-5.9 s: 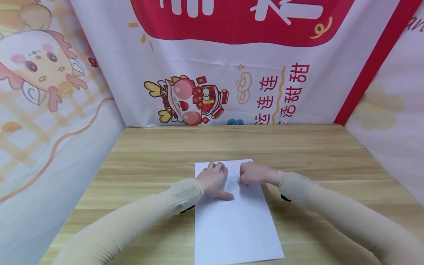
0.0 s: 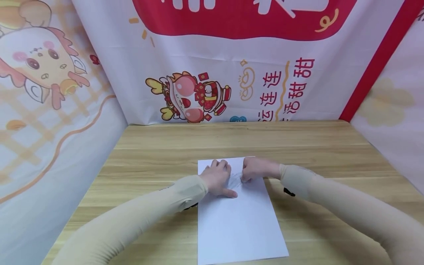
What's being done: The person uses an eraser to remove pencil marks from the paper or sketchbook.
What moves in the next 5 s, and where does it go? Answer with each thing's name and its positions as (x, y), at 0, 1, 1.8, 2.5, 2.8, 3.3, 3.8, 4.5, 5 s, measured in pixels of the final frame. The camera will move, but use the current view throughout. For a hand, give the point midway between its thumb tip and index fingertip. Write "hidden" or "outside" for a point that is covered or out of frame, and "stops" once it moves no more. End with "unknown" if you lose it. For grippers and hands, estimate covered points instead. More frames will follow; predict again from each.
small eraser: (242, 180) (242, 180) (241, 176) (241, 176) (241, 175) (241, 180) (241, 176) (242, 170) (240, 175)

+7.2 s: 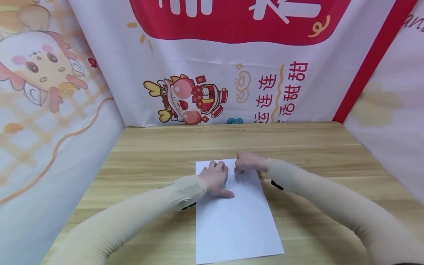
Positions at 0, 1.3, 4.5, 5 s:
small eraser: (236, 172) hidden (236, 186) (236, 183)

